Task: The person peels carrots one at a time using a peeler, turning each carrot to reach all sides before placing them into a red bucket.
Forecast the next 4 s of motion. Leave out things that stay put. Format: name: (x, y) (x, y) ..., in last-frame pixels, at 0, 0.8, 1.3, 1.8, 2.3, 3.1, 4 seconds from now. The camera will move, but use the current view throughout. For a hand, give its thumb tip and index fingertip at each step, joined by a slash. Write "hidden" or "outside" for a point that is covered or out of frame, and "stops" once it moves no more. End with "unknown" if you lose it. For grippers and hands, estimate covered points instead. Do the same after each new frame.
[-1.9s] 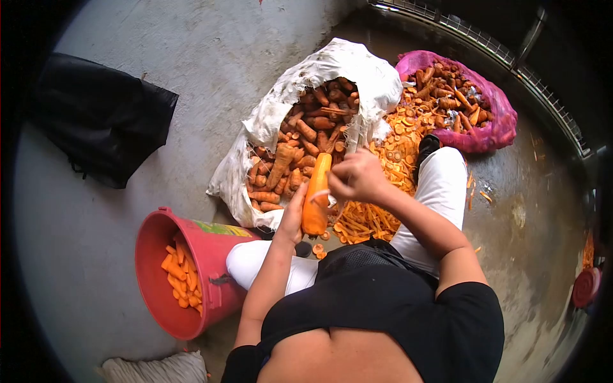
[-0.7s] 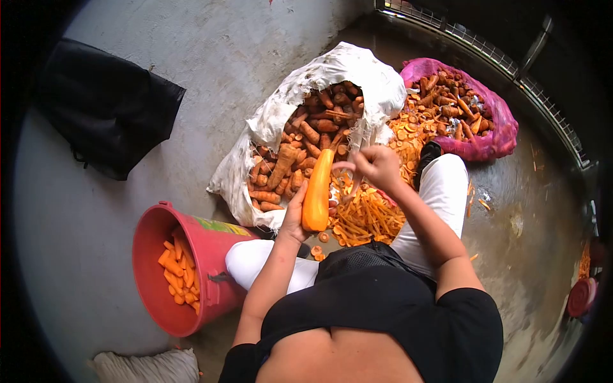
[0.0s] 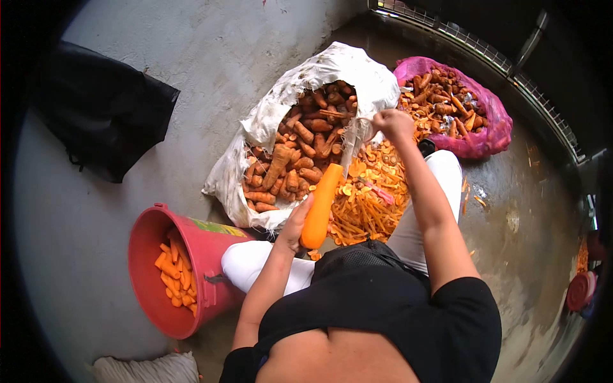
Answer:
large peeled carrot: (321, 206) (312, 195) (320, 205) (313, 190) (315, 189) (300, 174) (291, 176)
pale pink peeler: (360, 130) (318, 213) (367, 141) (358, 144) (333, 167) (368, 164) (365, 162)
left hand: (308, 194)/(329, 200) (300, 185)/(319, 185) (303, 191)/(327, 200) (325, 190)/(316, 181) (321, 197)/(311, 181) (310, 170)/(297, 170) (287, 161)/(289, 165)
right hand: (377, 114)/(381, 122) (322, 192)/(334, 195) (375, 126)/(384, 133) (361, 136)/(362, 147) (336, 148)/(346, 152) (364, 161)/(375, 172) (372, 193)/(381, 191)

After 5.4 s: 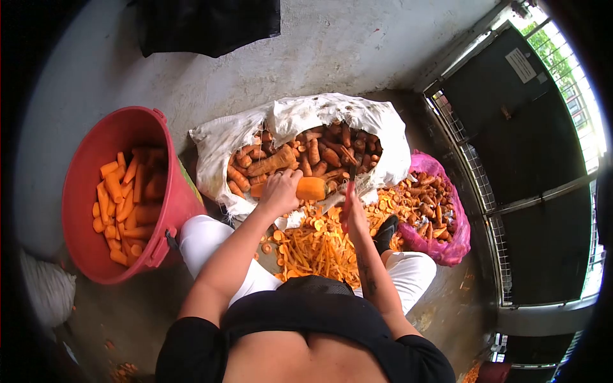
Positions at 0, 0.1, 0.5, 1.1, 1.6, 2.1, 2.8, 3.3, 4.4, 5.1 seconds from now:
large peeled carrot: (292, 189) (295, 190) (292, 192) (290, 193) (290, 192) (289, 192) (290, 198) (291, 199) (303, 210) (316, 236)
knife with pink-red handle: (350, 194) (348, 198) (336, 201) (324, 204) (324, 203) (324, 203) (323, 204) (324, 204) (330, 210) (351, 198)
left hand: (296, 193)/(295, 179) (296, 197)/(296, 181) (294, 195)/(295, 182) (294, 198)/(293, 184) (290, 196)/(292, 184) (289, 196)/(293, 183) (290, 203)/(293, 188) (293, 203)/(296, 185) (309, 224)/(308, 205) (314, 257)/(327, 242)
right hand: (349, 192)/(342, 189) (347, 203)/(342, 203) (330, 210)/(334, 203) (325, 210)/(322, 210) (326, 209)/(319, 215) (324, 210)/(324, 216) (322, 211)/(322, 215) (324, 211)/(324, 212) (330, 215)/(332, 216) (348, 202)/(350, 198)

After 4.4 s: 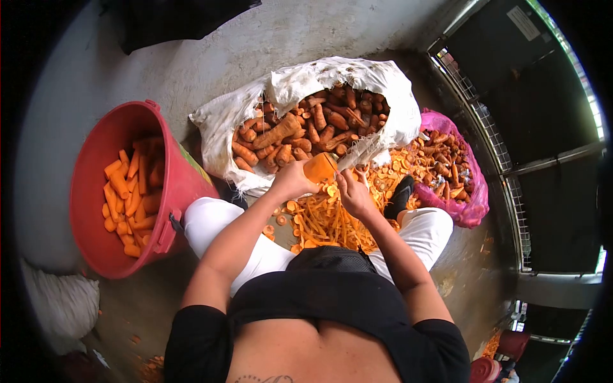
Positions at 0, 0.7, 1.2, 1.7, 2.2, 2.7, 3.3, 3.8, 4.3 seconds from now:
large peeled carrot: (308, 174) (314, 203) (310, 175) (305, 165) (304, 164) (307, 164) (297, 168) (278, 152) (184, 133)
knife with pink-red handle: (337, 171) (360, 159) (371, 171) (340, 177) (338, 174) (362, 168) (360, 172) (349, 180) (349, 187)
left hand: (316, 189)/(314, 169) (323, 223)/(336, 205) (325, 186)/(327, 158) (314, 168)/(311, 147) (316, 167)/(312, 146) (314, 165)/(317, 145) (322, 162)/(311, 139) (262, 128)/(294, 133) (174, 111)/(180, 97)
right hand: (337, 177)/(340, 178) (357, 163)/(359, 159) (369, 174)/(361, 180) (340, 184)/(340, 186) (339, 179)/(339, 183) (361, 173)/(355, 175) (362, 177)/(354, 180) (352, 182)/(345, 194) (351, 187)/(345, 200)

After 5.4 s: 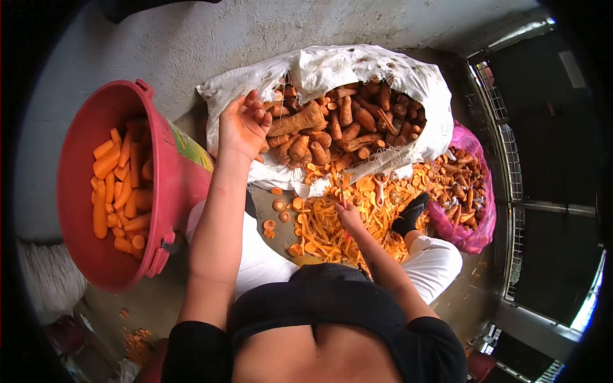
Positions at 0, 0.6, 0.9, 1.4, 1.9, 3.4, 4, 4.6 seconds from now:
knife with pink-red handle: (344, 199) (328, 131) (326, 131) (323, 131) (354, 162) (375, 191) (376, 188) (368, 211)
thick unpeeled carrot: hidden (320, 149) (319, 149) (318, 153) (334, 155) (345, 184) (347, 185) (355, 173)
left hand: (245, 95)/(256, 92) (264, 90)/(274, 91) (269, 91)/(279, 93) (270, 90)/(280, 91) (278, 96)/(285, 101) (354, 193)/(342, 158) (348, 193)/(340, 159) (363, 191)/(354, 160)
right hand: (335, 204)/(336, 208) (321, 137)/(328, 128) (315, 141)/(327, 130) (318, 142)/(326, 134) (347, 162)/(345, 163) (375, 199)/(368, 197) (374, 198)/(370, 197) (367, 216)/(368, 217)

